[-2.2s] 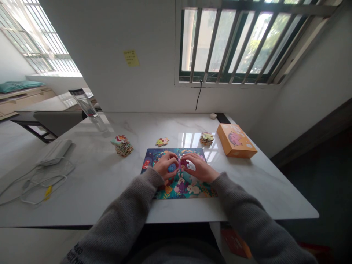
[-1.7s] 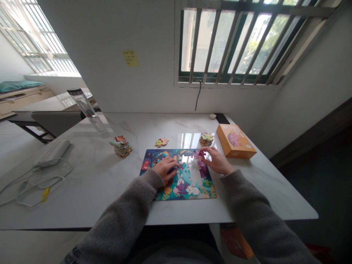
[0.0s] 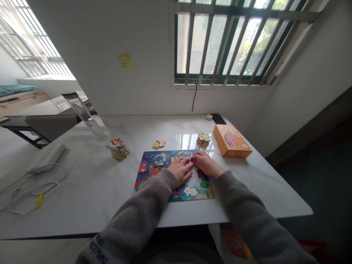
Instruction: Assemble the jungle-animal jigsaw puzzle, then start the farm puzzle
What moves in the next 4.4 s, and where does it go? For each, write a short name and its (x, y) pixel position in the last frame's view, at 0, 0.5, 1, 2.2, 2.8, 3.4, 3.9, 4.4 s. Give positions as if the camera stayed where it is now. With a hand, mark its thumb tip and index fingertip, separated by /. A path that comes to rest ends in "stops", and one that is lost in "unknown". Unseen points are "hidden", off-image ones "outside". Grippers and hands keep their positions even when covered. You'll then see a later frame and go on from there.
dark blue puzzle piece: (159, 159) (159, 159) hidden (177, 165) (181, 162) (185, 159) (179, 159) (180, 159)
left hand: (192, 173)/(194, 164) (193, 174)/(195, 164) (176, 162)/(179, 160) (176, 175)/(179, 170) (175, 173)/(176, 166) (171, 166)/(175, 163) (172, 167)/(176, 165) (174, 171)/(181, 165)
right hand: (194, 161)/(191, 161) (197, 160)/(192, 161) (195, 160)/(193, 162) (193, 161)/(191, 160) (185, 171)/(180, 161) (189, 163)/(187, 157) (184, 164)/(180, 160) (185, 164)/(179, 160)

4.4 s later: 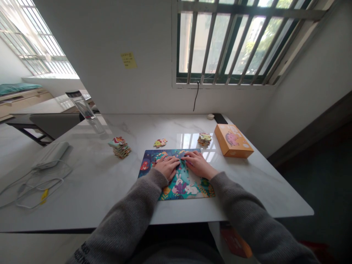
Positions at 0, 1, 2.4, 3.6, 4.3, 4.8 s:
pink and teal puzzle piece: hidden (160, 157) (180, 164) (183, 159) stops
right hand: (186, 162)/(180, 159) (190, 162)/(185, 162) (184, 171)/(182, 159) (185, 162)/(183, 155) (188, 165)/(184, 157) (186, 161)/(184, 158)

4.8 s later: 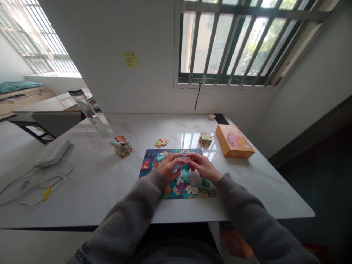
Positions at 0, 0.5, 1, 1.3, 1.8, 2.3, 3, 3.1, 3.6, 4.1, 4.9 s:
pink and teal puzzle piece: (185, 159) (185, 161) (185, 165) (192, 167) (190, 168) (193, 167) stops
teal puzzle piece: (161, 156) (161, 156) (161, 156) (161, 156) (161, 156) (161, 156) (161, 156) (161, 156) (161, 156) (165, 157) (171, 158)
left hand: (178, 166)/(184, 164) (180, 167)/(183, 161) (182, 168)/(185, 163) (179, 170)/(187, 166) (183, 173)/(189, 170) (186, 178)/(193, 170) (190, 180)/(196, 170) (190, 179)/(196, 170) (195, 180)/(199, 169) (175, 160)/(177, 156) (169, 161)/(174, 153)
right hand: (187, 161)/(185, 158) (188, 163)/(186, 154) (189, 169)/(186, 164) (198, 170)/(193, 166) (197, 172)/(191, 168) (199, 166)/(194, 165) (199, 168)/(196, 166) stops

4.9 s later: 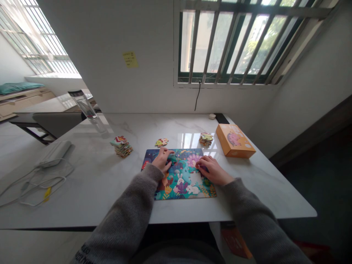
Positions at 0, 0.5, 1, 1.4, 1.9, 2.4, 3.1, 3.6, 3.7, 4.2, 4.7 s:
teal puzzle piece: (172, 158) (188, 171) (190, 166) (191, 162) (190, 167) (192, 171) (194, 176) stops
left hand: (170, 161)/(174, 153) (187, 169)/(188, 166) (187, 171)/(190, 162) (184, 167)/(191, 162) (189, 171)/(190, 163) (190, 176)/(192, 170) (188, 179)/(190, 177) (191, 182)/(194, 180) (190, 181)/(194, 180) (167, 151)/(170, 146) (163, 144)/(164, 137)
right hand: (199, 167)/(197, 168) (192, 168)/(196, 173) (194, 163)/(197, 168) (194, 165)/(200, 170) (196, 164)/(195, 163) (197, 175)/(194, 169) (200, 183)/(195, 179) (202, 181)/(197, 182) stops

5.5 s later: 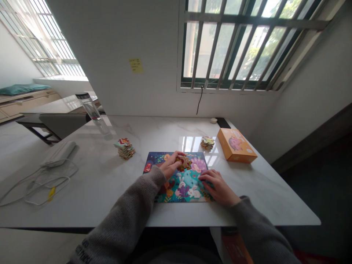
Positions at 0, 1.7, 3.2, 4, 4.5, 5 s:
jungle-animal jigsaw puzzle: (177, 176) (177, 176) (177, 176) (176, 176) (177, 175) (174, 167)
left hand: (182, 163)/(185, 157) (185, 162)/(183, 161) (180, 170)/(180, 168) (157, 204)/(160, 180) (146, 200)/(158, 190) (147, 186)/(157, 180)
right hand: (203, 181)/(199, 181) (191, 172)/(189, 167) (195, 189)/(190, 180) (195, 202)/(189, 185) (208, 203)/(190, 194) (200, 189)/(184, 182)

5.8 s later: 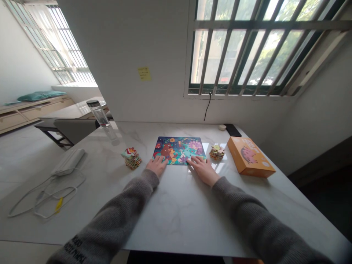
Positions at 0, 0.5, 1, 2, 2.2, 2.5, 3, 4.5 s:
jungle-animal jigsaw puzzle: (179, 150) (178, 150) (176, 138) (176, 129) (176, 129) (173, 129) (161, 128) (156, 129)
left hand: (161, 165)/(167, 161) (166, 178)/(167, 168) (171, 161)/(168, 153) (171, 147)/(169, 141) (170, 148)/(168, 142) (171, 150)/(169, 143) (171, 149)/(169, 143) (171, 159)/(169, 152)
right hand: (197, 167)/(188, 160) (199, 178)/(196, 169) (190, 159)/(189, 153) (188, 144)/(188, 140) (190, 143)/(193, 138) (188, 142)/(190, 136) (180, 142)/(178, 136) (190, 171)/(186, 162)

